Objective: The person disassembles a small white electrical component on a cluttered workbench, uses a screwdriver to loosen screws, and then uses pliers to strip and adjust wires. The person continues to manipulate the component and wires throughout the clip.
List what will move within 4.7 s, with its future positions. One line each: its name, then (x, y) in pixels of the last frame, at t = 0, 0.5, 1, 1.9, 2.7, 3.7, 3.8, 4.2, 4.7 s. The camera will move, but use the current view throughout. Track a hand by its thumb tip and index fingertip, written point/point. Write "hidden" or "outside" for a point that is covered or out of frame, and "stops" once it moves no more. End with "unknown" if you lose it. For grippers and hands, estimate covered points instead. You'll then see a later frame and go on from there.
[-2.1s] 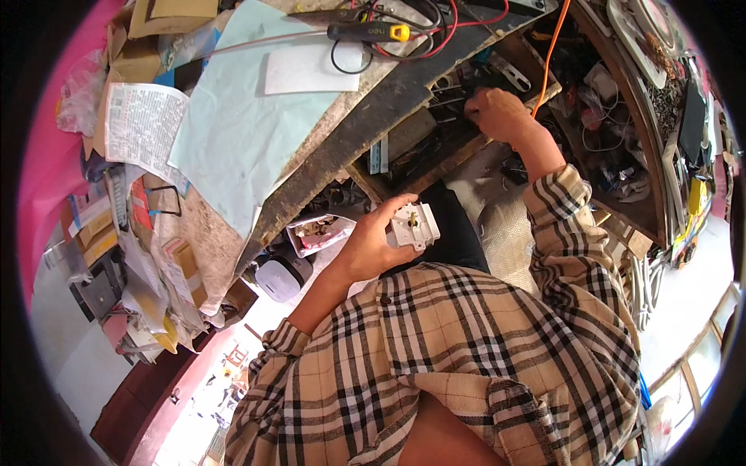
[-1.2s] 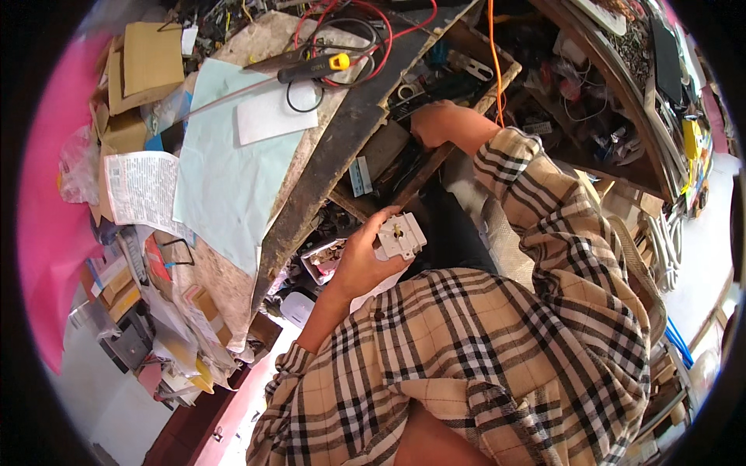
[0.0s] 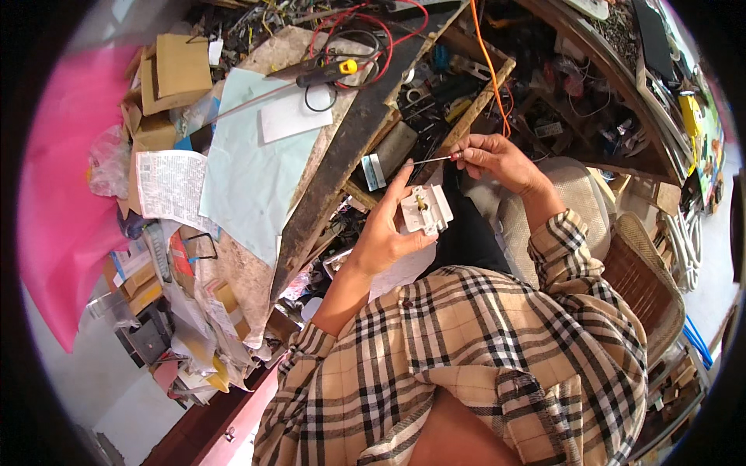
white and grey timer switch: (425, 210) (428, 208) (374, 182) (362, 175) (363, 176) (362, 171) (362, 172) (367, 176) (334, 185)
thin red-handled screwdriver: (443, 158) (445, 162) (449, 150) (400, 191) (403, 190) (406, 189) (406, 190) (407, 186) hidden
left hand: (435, 235)/(411, 168) (441, 234)/(413, 160) (363, 185)/(384, 171) (344, 181)/(375, 166) (342, 175)/(371, 164) (359, 177)/(370, 161) (359, 179)/(370, 164) (365, 182)/(375, 166) (321, 195)/(341, 175)
right hand: (464, 152)/(454, 157) (466, 161)/(455, 160) (476, 159)/(466, 154) (421, 212)/(420, 190) (421, 207)/(420, 187) (421, 186)/(408, 204) (422, 187)/(410, 203) (428, 205)/(419, 186) (415, 162)/(407, 154)

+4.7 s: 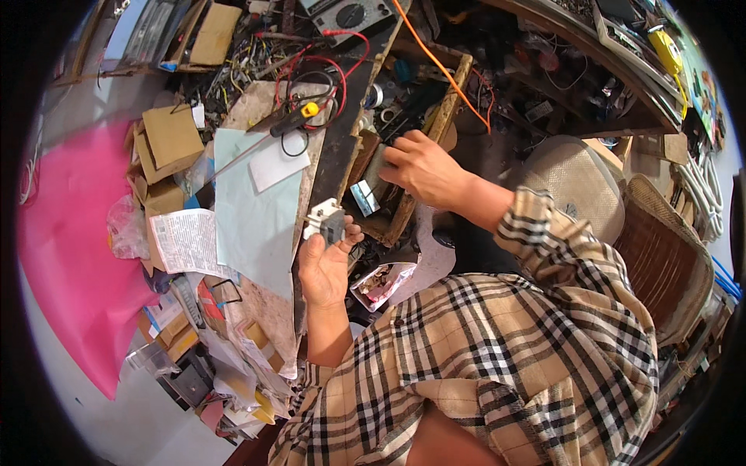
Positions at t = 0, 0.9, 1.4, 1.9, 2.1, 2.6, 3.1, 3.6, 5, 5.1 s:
white and grey timer switch: (325, 223) (372, 227) (359, 222) (354, 209) (354, 210) (348, 206) (349, 206) (347, 204) (364, 224) (369, 225)
stubby blue screwdriver: hidden hidden (396, 104) (416, 136) (404, 142) (393, 196) (395, 196) (397, 196) hidden hidden
left hand: (314, 235)/(332, 211) (364, 235)/(379, 219) (340, 228)/(366, 215) (338, 213)/(361, 199) (340, 215)/(361, 199) (333, 209)/(355, 193) (337, 208)/(361, 196) (348, 212)/(359, 196) (377, 232)/(358, 205) (384, 237)/(358, 206)
right hand: (401, 182)/(392, 176) (395, 68)/(396, 64) (402, 89)/(399, 95) (425, 121)/(414, 129) (416, 131)/(407, 131) (388, 208)/(392, 183) unknown

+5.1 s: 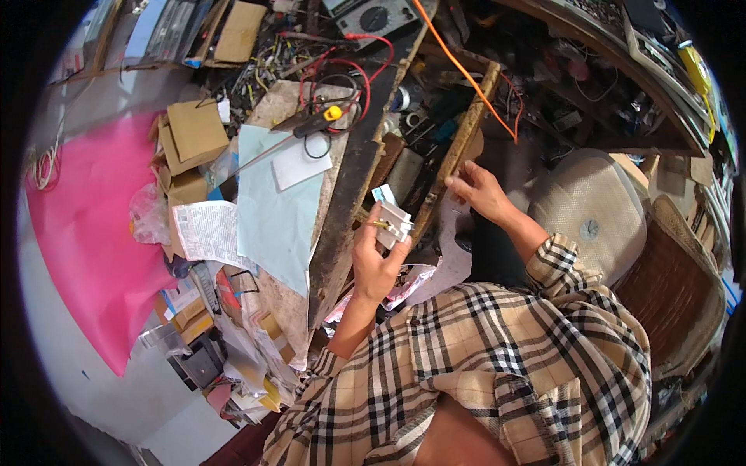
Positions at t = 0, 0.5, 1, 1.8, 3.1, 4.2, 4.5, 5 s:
white and grey timer switch: (393, 225) (406, 227) (410, 210) (496, 236) (582, 414) (685, 324) (704, 329) hidden
wooden tool drawer: (434, 142) (423, 148) (442, 110) (324, 185) (324, 185) (324, 185) (324, 185) hidden
left hand: (406, 238)/(383, 206) (418, 245)/(394, 202) (421, 234)/(396, 178) (495, 267)/(508, 221) (575, 425)/(593, 403) (682, 334)/(688, 310) (703, 340)/(708, 311) unknown
right hand: (450, 179)/(455, 176) (447, 195)/(461, 182) (415, 173)/(419, 157) (489, 260)/(495, 253) (523, 359)/(527, 353) (685, 262)/(686, 250) (697, 245)/(698, 233) (725, 225)/(726, 215)

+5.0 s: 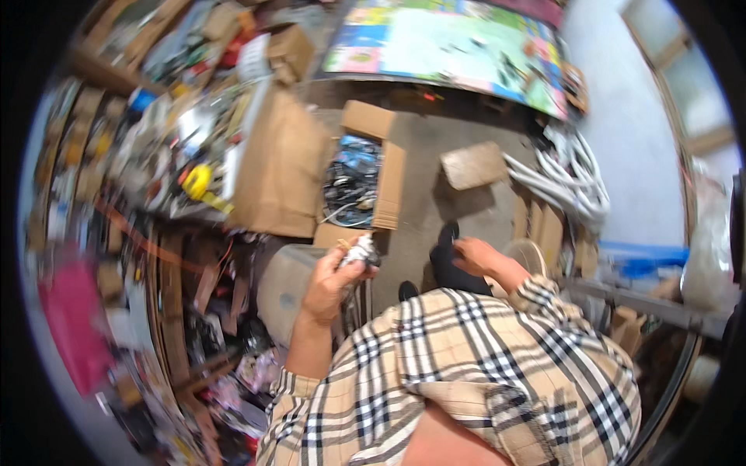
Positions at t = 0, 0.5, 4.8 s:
white and grey timer switch: (361, 252) (485, 153) (465, 57)
left hand: (363, 263)/(367, 240) (487, 155)/(480, 162) unknown
right hand: (456, 264)/(458, 255) (510, 186)/(511, 181) unknown

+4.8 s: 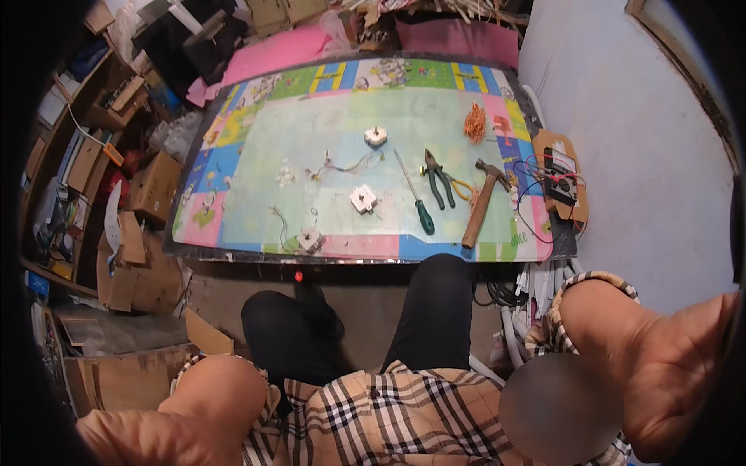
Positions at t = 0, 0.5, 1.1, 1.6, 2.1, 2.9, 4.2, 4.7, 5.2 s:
long screwdriver with black and yellow handle: hidden hidden hidden hidden hidden (345, 303) (361, 254) (360, 246) (440, 118)
round grey timer mechanism with wires: (310, 240) (310, 240) (310, 240) (310, 240) (310, 240) (310, 240) (311, 217) (310, 210) (310, 201)

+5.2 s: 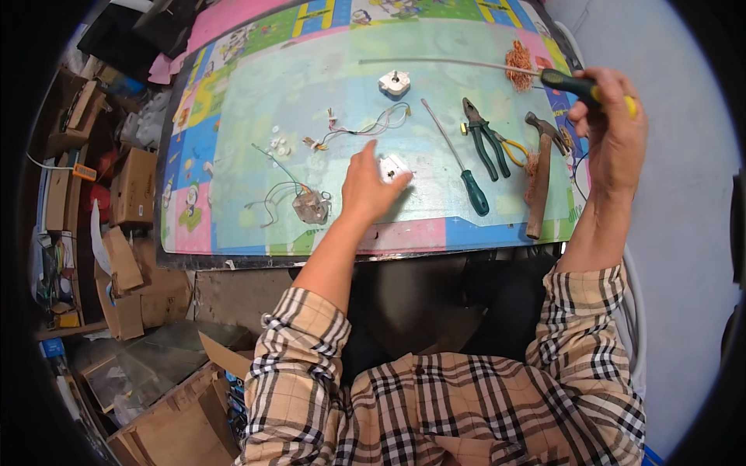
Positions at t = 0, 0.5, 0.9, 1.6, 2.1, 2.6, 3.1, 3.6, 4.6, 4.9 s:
white and grey timer switch: (394, 170) (336, 139) (309, 155) (306, 163) (307, 163) (297, 167) (299, 166) (302, 170) (321, 177) (315, 178)
long screwdriver with black and yellow handle: (513, 70) (499, 83) (460, 128) (445, 135) (447, 133) (437, 130) (435, 133) (429, 143) (443, 140) (443, 138)
left hand: (395, 171)/(371, 145) (315, 129)/(338, 120) (282, 135)/(312, 131) (283, 142)/(310, 137) (285, 142)/(313, 136) (272, 140)/(298, 142) (271, 142)/(299, 148) (277, 144)/(303, 152) (299, 150)/(321, 161) (295, 150)/(316, 160)
right hand: (601, 78)/(583, 79) (641, 117)/(623, 114) (632, 110)/(615, 117) (610, 99)/(595, 108) (610, 98)/(596, 109) (590, 90)/(573, 107) (568, 108)/(554, 114) (559, 114)/(545, 129) (560, 110)/(544, 103) (555, 116)/(541, 99)

